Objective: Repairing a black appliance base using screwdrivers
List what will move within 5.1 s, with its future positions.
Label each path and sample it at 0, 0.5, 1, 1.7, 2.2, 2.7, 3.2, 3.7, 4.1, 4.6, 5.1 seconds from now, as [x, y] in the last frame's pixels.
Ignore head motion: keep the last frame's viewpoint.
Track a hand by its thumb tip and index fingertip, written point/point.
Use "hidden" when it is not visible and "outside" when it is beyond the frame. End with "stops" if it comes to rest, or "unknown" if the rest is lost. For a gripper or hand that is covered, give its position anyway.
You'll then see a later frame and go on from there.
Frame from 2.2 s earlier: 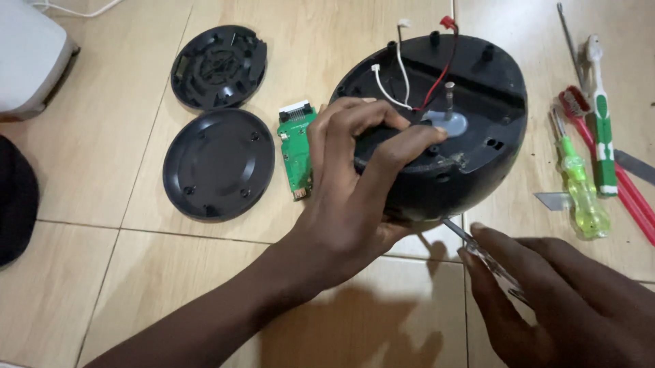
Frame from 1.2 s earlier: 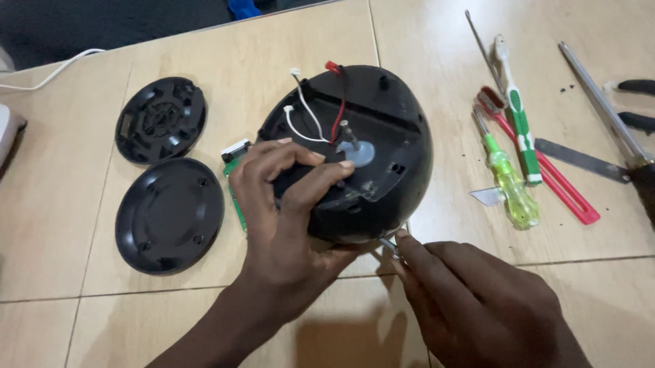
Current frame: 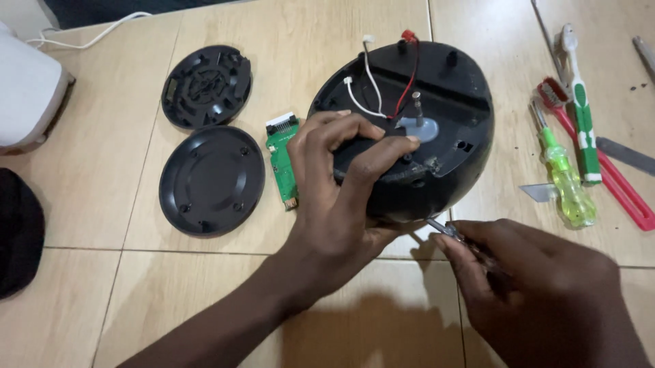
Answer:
clear-handled screwdriver: [468, 246] [475, 256] [466, 253] [477, 256] [474, 258] [464, 259] [482, 255] [472, 256] [448, 235] [476, 255] [452, 235]
right hand: [449, 239]/[455, 234] [452, 254]/[454, 230] [456, 237]/[452, 216] [456, 248]/[448, 234] [455, 245]/[446, 230] [453, 263]/[449, 233] [453, 242]/[453, 235] [450, 245]/[446, 235] [463, 267]/[449, 236] [457, 234]/[459, 241] [460, 258]/[458, 227]

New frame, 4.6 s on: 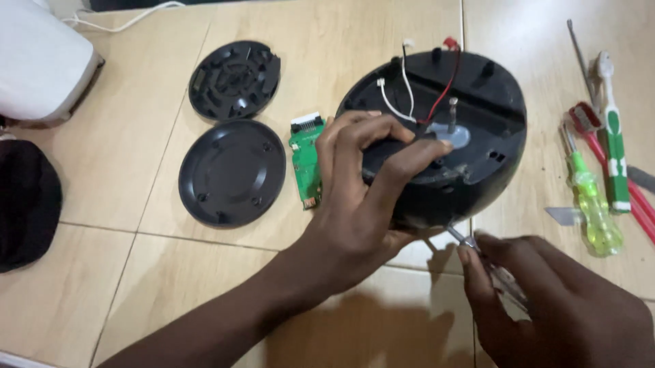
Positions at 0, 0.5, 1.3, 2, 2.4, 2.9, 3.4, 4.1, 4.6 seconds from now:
clear-handled screwdriver: [493, 270] [470, 247] [470, 247] [472, 249] [490, 265] [511, 278] [492, 273] [503, 269] [480, 255]
left hand: [456, 206]/[440, 146] [449, 203]/[442, 146] [454, 201]/[440, 146] [457, 202]/[443, 154] stops
right hand: [475, 246]/[476, 254] [476, 271]/[478, 239] [477, 258]/[479, 238] [482, 259]/[484, 259] [487, 260]/[486, 250] [480, 255]/[471, 259] [481, 259]/[482, 251] [477, 251]/[469, 244] [472, 256]/[473, 233]

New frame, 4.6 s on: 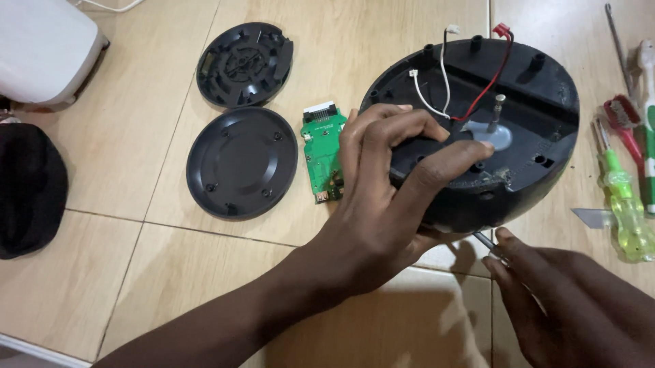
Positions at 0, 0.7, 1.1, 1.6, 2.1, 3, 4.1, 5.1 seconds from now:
clear-handled screwdriver: [506, 258] [496, 249] [518, 273] [516, 269] [523, 278] [513, 283] [538, 284] [549, 290]
left hand: [488, 218]/[479, 152] [485, 213]/[478, 148] [487, 224]/[473, 151] [484, 210]/[472, 150] [466, 201]/[475, 156] [492, 224]/[475, 152] [485, 214]/[475, 149] [480, 217]/[480, 157]
right hand: [496, 258]/[499, 234] [494, 247]/[500, 263] [479, 275]/[506, 241] [497, 247]/[489, 243] [504, 262]/[483, 263] [492, 251]/[493, 265] [519, 306]/[521, 254] [507, 285]/[524, 274]

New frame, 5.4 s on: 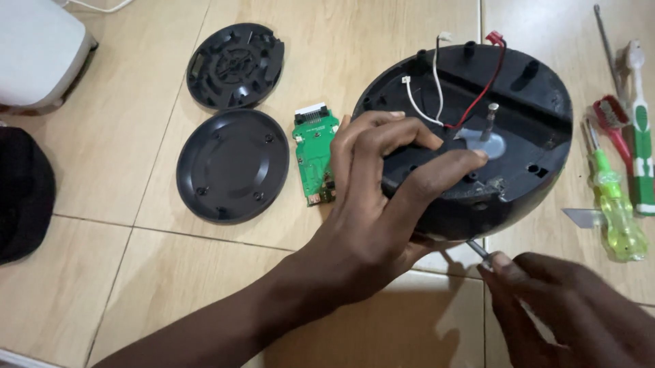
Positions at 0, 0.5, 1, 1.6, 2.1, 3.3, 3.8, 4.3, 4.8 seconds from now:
black round appliance base with wires: [466, 141] [464, 141] [461, 140] [469, 149] [473, 146] [417, 121] [418, 132] stops
clear-handled screwdriver: [491, 263] [510, 292] [518, 288] [491, 270] [542, 301] [467, 220] [490, 245] [507, 238] [503, 233]
left hand: [475, 220]/[472, 160] [472, 221]/[469, 160] [475, 217]/[468, 159] [457, 200]/[477, 170] [465, 203]/[480, 166] [424, 192]/[444, 130] [445, 201]/[443, 139] [438, 198]/[455, 139] [440, 196]/[457, 142]
right hand: [493, 269]/[491, 267] [481, 264]/[488, 263] [484, 259]/[492, 261] [497, 283]/[489, 266] [518, 293]/[533, 277] [460, 239]/[476, 214] [488, 257]/[490, 234] [477, 235]/[484, 233] [472, 229]/[470, 234]

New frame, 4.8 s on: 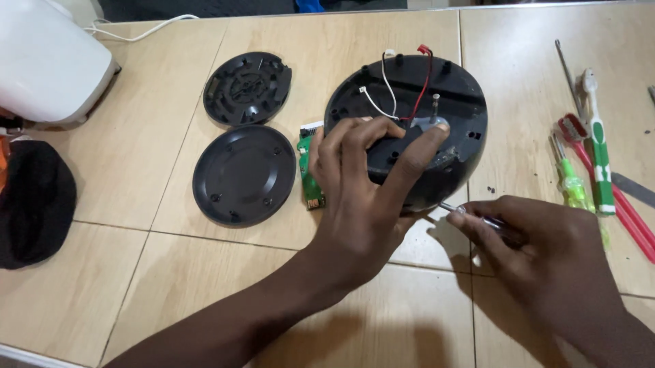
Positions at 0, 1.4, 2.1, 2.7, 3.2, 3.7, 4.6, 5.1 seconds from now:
clear-handled screwdriver: [485, 222] [494, 229] [501, 237] [496, 232] [499, 226] [489, 232] [500, 232] [486, 228]
left hand: [431, 190]/[441, 138] [414, 194]/[437, 130] [426, 193]/[436, 133] stops
right hand: [459, 219]/[458, 225] [470, 225]/[472, 212] [486, 236]/[491, 218] [475, 256]/[481, 225] [472, 220]/[472, 211] [464, 235]/[474, 213] [480, 232]/[478, 214] [477, 233]/[477, 213]

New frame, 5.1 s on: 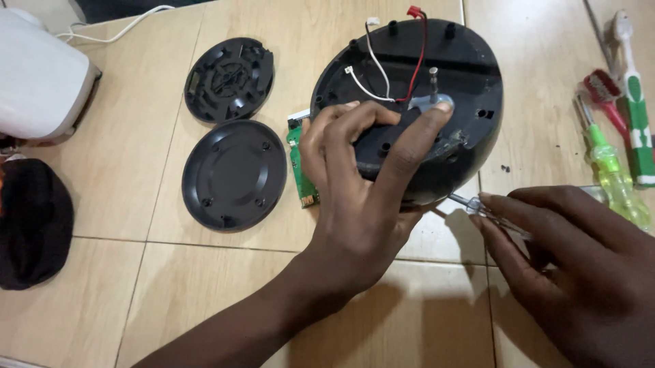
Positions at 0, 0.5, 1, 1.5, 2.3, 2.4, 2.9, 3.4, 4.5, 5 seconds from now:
black round appliance base with wires: [408, 109] [407, 116] [411, 116] [410, 115] [410, 116] [409, 115] [414, 117] stops
clear-handled screwdriver: [494, 218] [495, 230] [511, 228] [496, 225] [501, 224] [480, 215] [501, 226] [498, 229] [481, 221] [514, 230]
left hand: [426, 179]/[440, 115] [412, 176]/[442, 128] [427, 184]/[450, 131] [428, 189]/[445, 129] [428, 184]/[444, 128] [419, 183]/[442, 126] [413, 174]/[452, 128] [431, 183]/[454, 134] [418, 177]/[455, 131] [426, 174]/[456, 134]
right hand: [483, 224]/[482, 200] [465, 213]/[472, 208] [480, 214]/[477, 225] [478, 234]/[473, 206] [490, 225]/[484, 205] [486, 231]/[479, 203] [470, 213]/[475, 234] [489, 227]/[478, 217] [478, 222]/[484, 206] [479, 215]/[481, 229]

